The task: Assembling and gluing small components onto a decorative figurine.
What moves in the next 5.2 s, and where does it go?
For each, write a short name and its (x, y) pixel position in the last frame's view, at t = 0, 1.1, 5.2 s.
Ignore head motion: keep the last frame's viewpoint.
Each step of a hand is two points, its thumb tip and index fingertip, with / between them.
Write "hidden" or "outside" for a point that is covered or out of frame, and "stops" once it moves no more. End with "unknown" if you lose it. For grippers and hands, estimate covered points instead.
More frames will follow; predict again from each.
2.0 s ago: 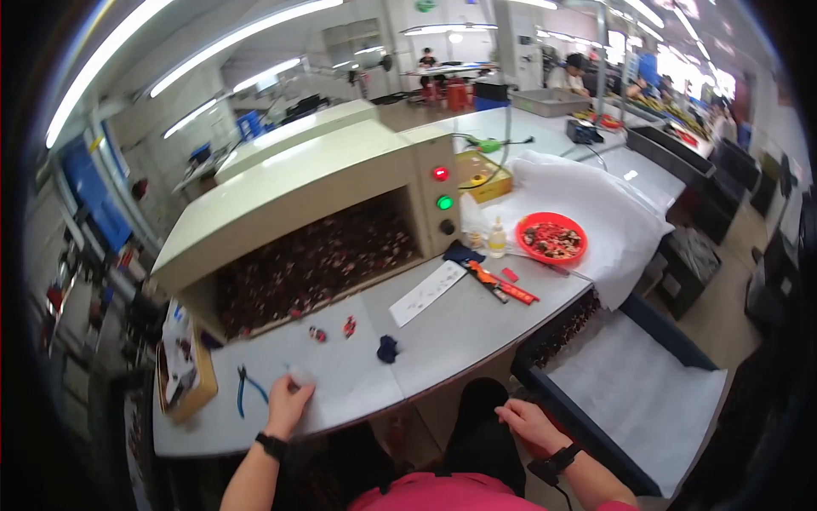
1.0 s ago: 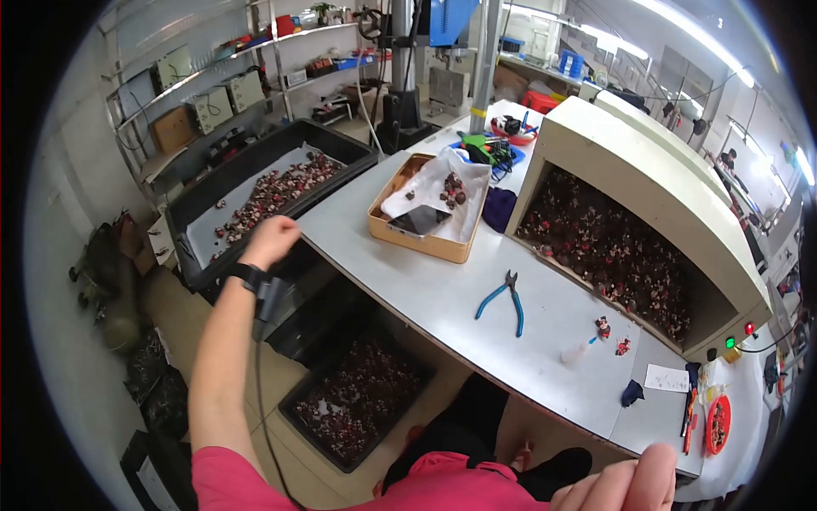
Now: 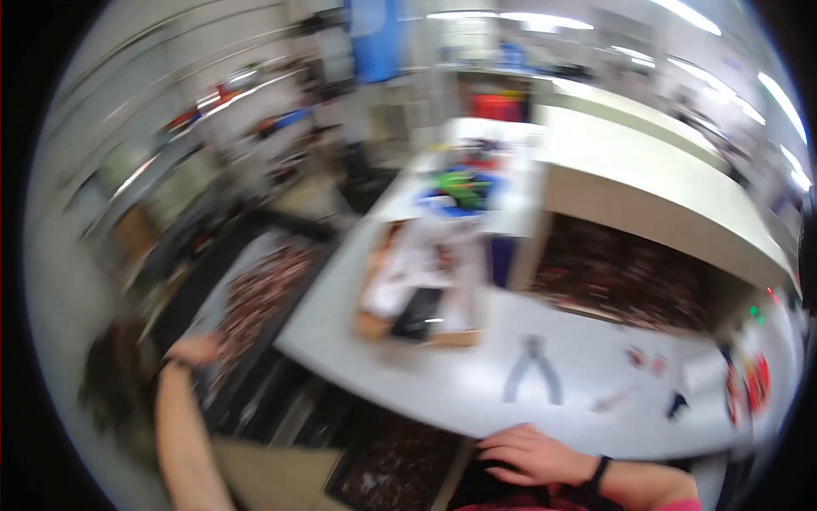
left hand: (216, 352)/(219, 344) (291, 294)/(302, 291) (215, 316)/(216, 300)

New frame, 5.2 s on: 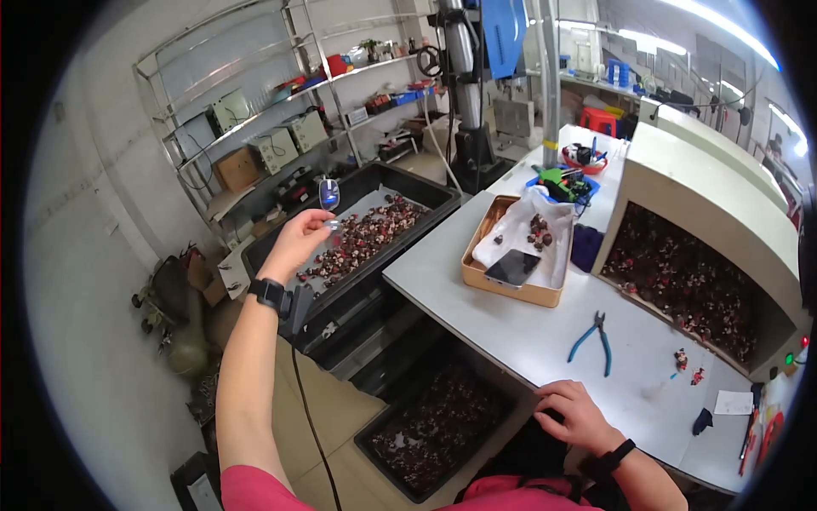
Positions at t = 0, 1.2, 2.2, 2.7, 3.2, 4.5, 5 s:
blue-handled cutting pliers: (595, 337) (595, 337) (595, 337) (595, 337) (595, 337) (634, 363) hidden
thin-framed eyeglasses: (329, 204) (696, 495) hidden hidden hidden hidden hidden
left hand: (331, 231)/(335, 219) (682, 487)/(702, 463) unknown

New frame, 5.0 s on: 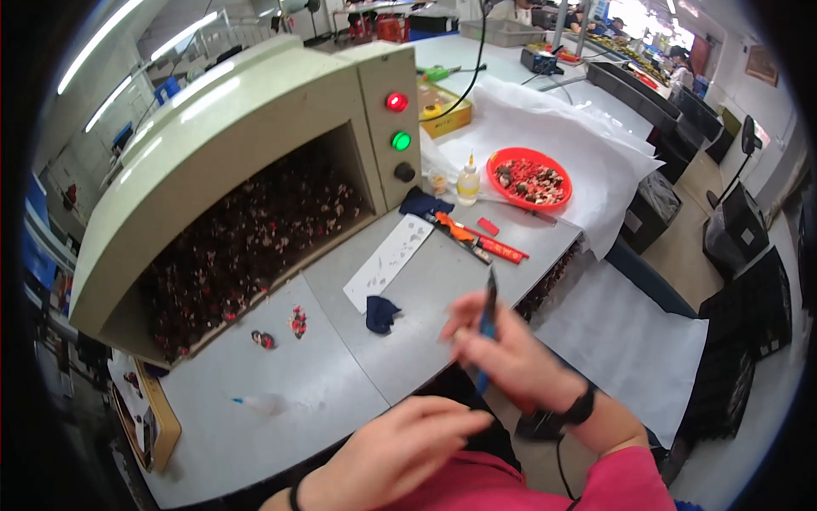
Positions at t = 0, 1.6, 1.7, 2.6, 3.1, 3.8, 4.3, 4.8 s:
small white glue bottle with blue tip: (263, 405) (263, 405) (263, 405) (263, 405) (263, 405) (263, 405) (291, 391) (424, 266)
blue-handled cutting pliers: (486, 327) (533, 232) stops
small doll figurine with red bow: (263, 340) (262, 337) (264, 334) (347, 416) (327, 440) (275, 438) (277, 403) (290, 409)
black and silver utility knife: (465, 243) (465, 243) (465, 243) (465, 243) (465, 243) (467, 227) (471, 247) (513, 256)
left hand: (456, 456)/(474, 440) (293, 427)/(252, 394) (295, 425)/(253, 393) (321, 436)/(328, 416) (336, 443)/(328, 411) (282, 436)/(280, 420) (303, 397)/(298, 383) (437, 284)/(418, 276)
right hand: (464, 332)/(455, 303) (291, 354)/(274, 339) (288, 349)/(274, 337) (367, 424)/(345, 396) (441, 313)/(435, 301) (489, 237)/(477, 218) (468, 257)/(462, 245) (507, 283)/(499, 268)

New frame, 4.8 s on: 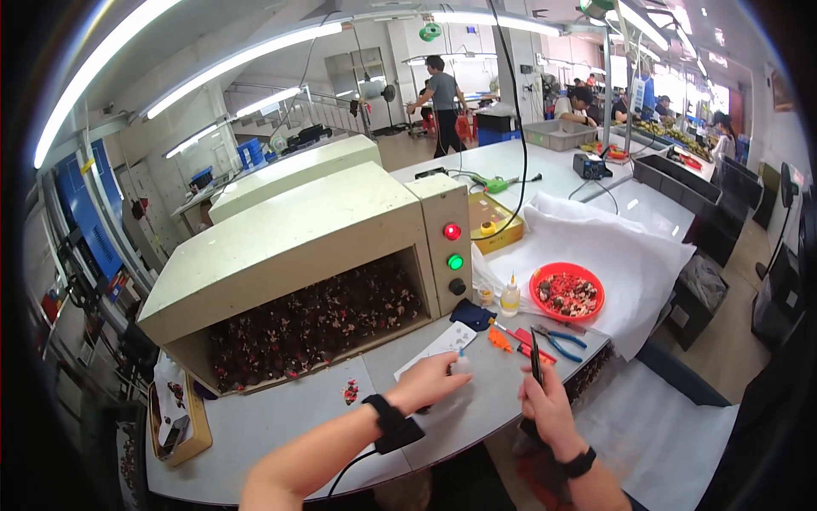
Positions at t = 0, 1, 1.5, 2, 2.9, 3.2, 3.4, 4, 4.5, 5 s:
small white glue bottle with blue tip: (461, 364) (483, 351) stops
small doll figurine with red bow: (328, 454) (350, 469) (354, 466) (355, 467) (364, 465) (363, 465) (363, 465) (363, 466) (355, 463) (347, 464)
black and silver utility knife: (535, 360) (451, 432) (411, 456) (413, 473) (378, 480) (377, 480) (375, 480) (383, 480) (391, 472) (382, 469)
left hand: (470, 379)/(456, 372) (353, 474)/(351, 455) (342, 466)/(353, 448) (344, 469)/(357, 453) (356, 470)/(368, 450) (354, 470)/(367, 450) (355, 469)/(366, 449) (358, 471)/(364, 451) (351, 468)/(355, 450) (349, 475)/(339, 453)
right hand: (527, 382)/(524, 370) (483, 437)/(465, 423) (437, 465)/(428, 469) (421, 481)/(422, 484) (385, 495)/(390, 491) (381, 494)/(387, 491) (378, 494)/(386, 489) (375, 485)/(383, 486) (379, 467)/(385, 481) (361, 471)/(373, 475)

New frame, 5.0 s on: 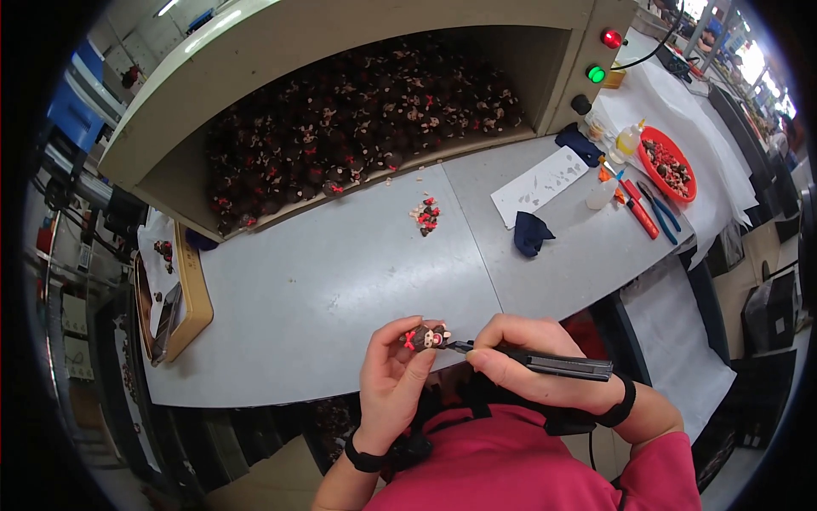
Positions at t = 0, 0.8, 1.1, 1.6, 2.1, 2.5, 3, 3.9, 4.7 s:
small doll figurine with red bow: (426, 337) (418, 338) (425, 340) (432, 343) (436, 344) (433, 339) (428, 337) (401, 352) (401, 342)
black and silver utility knife: (536, 360) (524, 344) (531, 344) (544, 361) (542, 363) (538, 349) (533, 343) (624, 270) (592, 234)
left hand: (430, 355)/(414, 318) (433, 353)/(402, 326) (437, 358)/(406, 331) (444, 363)/(415, 333) (447, 364)/(421, 336) (442, 356)/(419, 334) (434, 351)/(412, 332) (404, 358)/(411, 332) (409, 341)/(397, 315)
right hand: (475, 357)/(481, 360) (483, 336)/(479, 341) (489, 336)/(487, 340) (489, 356)/(494, 357) (479, 360)/(486, 358) (483, 332)/(487, 347) (491, 330)/(488, 340) (639, 256)/(634, 236) (696, 173)/(693, 172)

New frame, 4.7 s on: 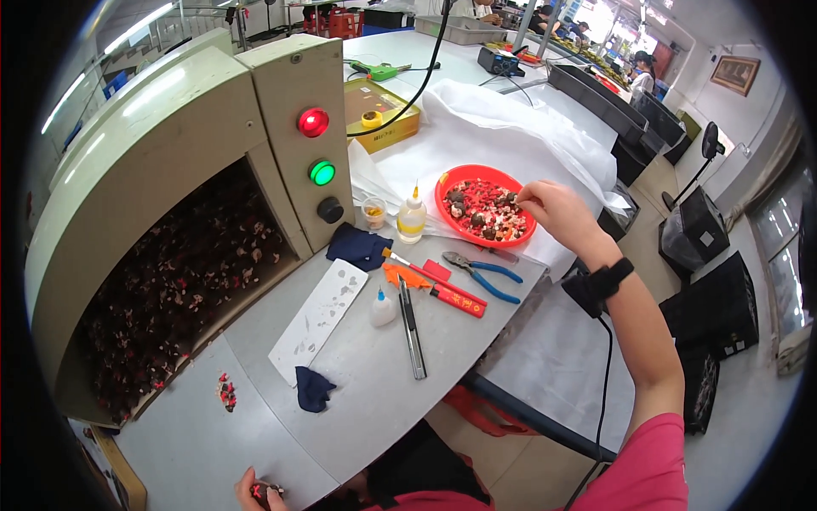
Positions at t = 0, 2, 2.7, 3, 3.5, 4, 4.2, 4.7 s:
right hand: (526, 200)/(524, 198) (515, 204)/(514, 204) (513, 214)/(513, 213) (513, 212)/(514, 209) (519, 209)/(515, 203) (514, 214)/(515, 214) stops

